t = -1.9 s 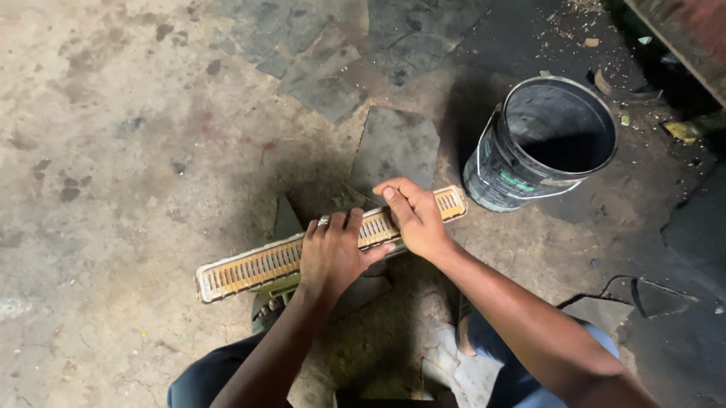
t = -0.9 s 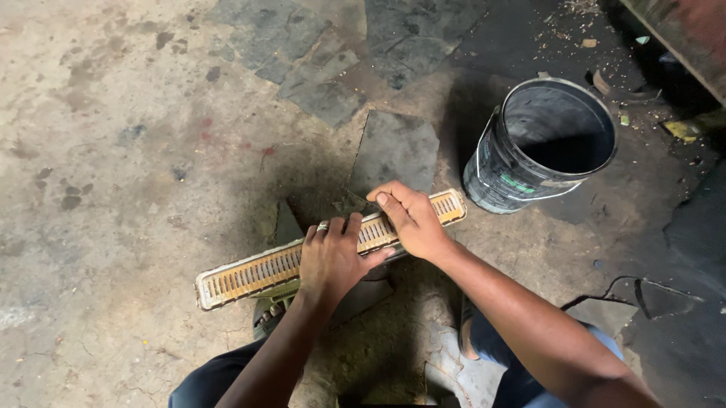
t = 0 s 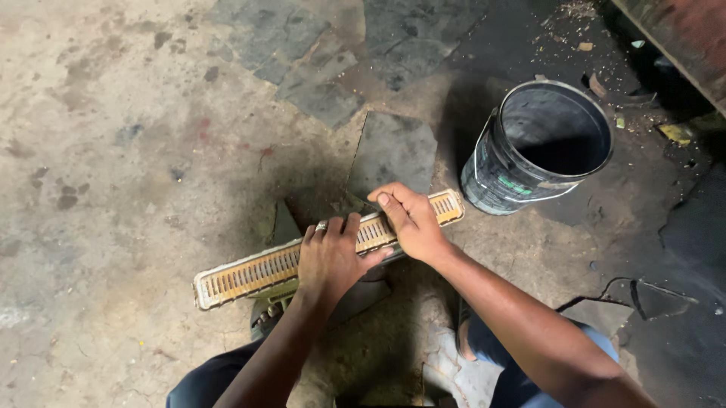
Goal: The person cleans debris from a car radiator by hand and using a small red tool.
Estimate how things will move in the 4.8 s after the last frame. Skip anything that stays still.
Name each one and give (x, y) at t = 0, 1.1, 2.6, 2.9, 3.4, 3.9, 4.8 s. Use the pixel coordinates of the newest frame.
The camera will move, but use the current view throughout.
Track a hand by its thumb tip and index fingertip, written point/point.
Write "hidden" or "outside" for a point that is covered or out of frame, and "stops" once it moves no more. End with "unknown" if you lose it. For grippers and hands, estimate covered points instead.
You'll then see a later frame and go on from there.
right hand: (383, 195)/(374, 197) (383, 191)/(373, 192) (559, 143)/(522, 142) (435, 150)/(416, 147) (380, 197)/(373, 200) (419, 162)/(406, 163) (380, 193)/(372, 194)

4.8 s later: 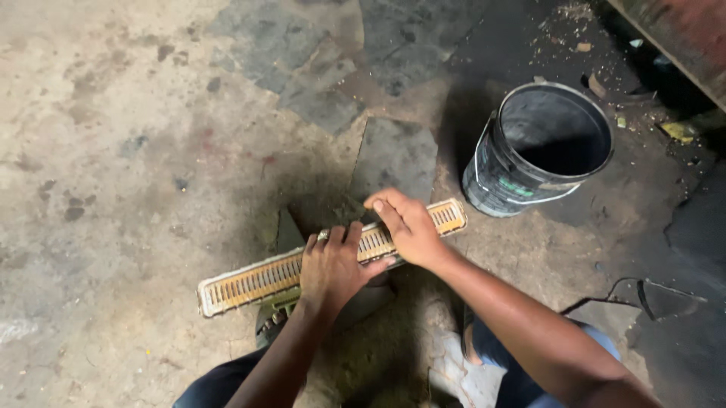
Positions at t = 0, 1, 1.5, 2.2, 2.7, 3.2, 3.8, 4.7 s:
right hand: (379, 199)/(371, 200) (405, 152)/(390, 151) (375, 192)/(366, 193) (387, 167)/(380, 172) (379, 181)/(370, 184) (420, 149)/(405, 155) (378, 194)/(370, 197) (393, 170)/(381, 174)

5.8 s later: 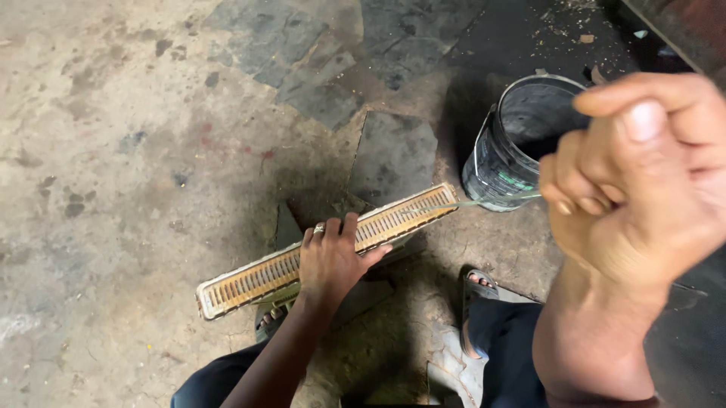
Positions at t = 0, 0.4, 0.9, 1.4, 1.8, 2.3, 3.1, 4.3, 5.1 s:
thin metal cleaning rod: (482, 202) (467, 199) (432, 203) hidden hidden hidden hidden hidden hidden
right hand: (645, 107)/(592, 117) (589, 111)/(546, 109) (502, 132)/(471, 133) (363, 184)/(353, 180) (369, 191)/(363, 193) (393, 156)/(380, 162) (370, 181)/(360, 183) (369, 192)/(361, 194) (398, 150)/(384, 155)

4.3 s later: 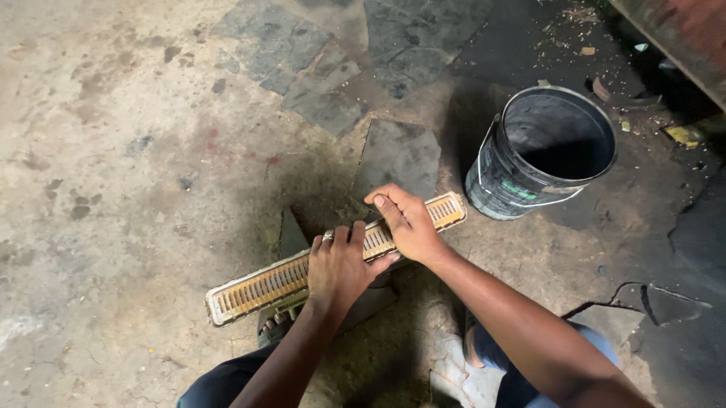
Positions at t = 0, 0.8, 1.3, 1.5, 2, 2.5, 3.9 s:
right hand: (378, 198)/(370, 200) (410, 158)/(395, 163) (394, 180)/(382, 184) (375, 193)/(367, 195) (377, 196)/(369, 196) (407, 155)/(393, 160) (384, 189)/(374, 194)

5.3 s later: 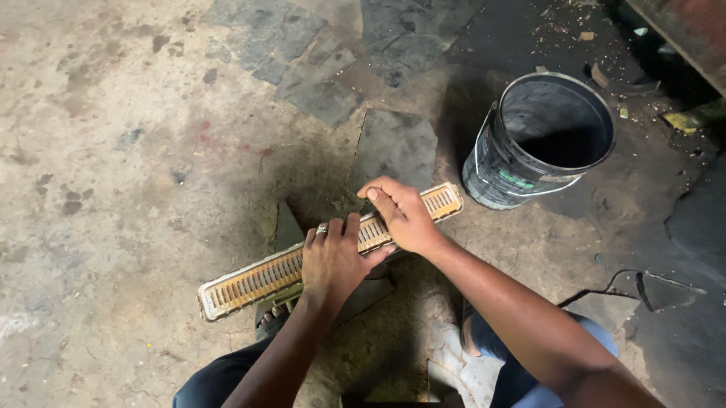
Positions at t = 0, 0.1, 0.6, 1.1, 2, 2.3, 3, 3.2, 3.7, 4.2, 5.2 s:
right hand: (369, 192)/(362, 194) (371, 191)/(364, 193) (404, 150)/(390, 156) (387, 162)/(376, 171) (374, 167)/(362, 169) (390, 162)/(379, 168) (399, 147)/(385, 151) (540, 138)/(505, 138) (590, 139)/(545, 139) (590, 142)/(543, 143) (410, 148)/(395, 151)

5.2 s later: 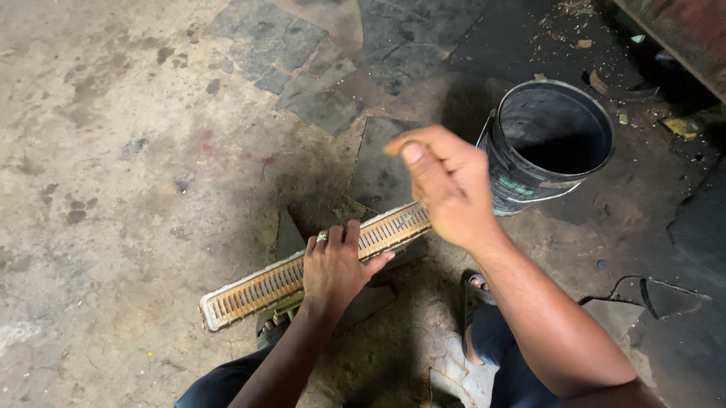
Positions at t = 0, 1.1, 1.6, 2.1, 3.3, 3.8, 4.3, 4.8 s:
right hand: (407, 155)/(392, 159) (371, 186)/(364, 192) (371, 191)/(363, 195) (375, 188)/(366, 193) (369, 201)/(362, 205) (369, 184)/(361, 184) (409, 159)/(393, 167) (373, 203)/(366, 206)

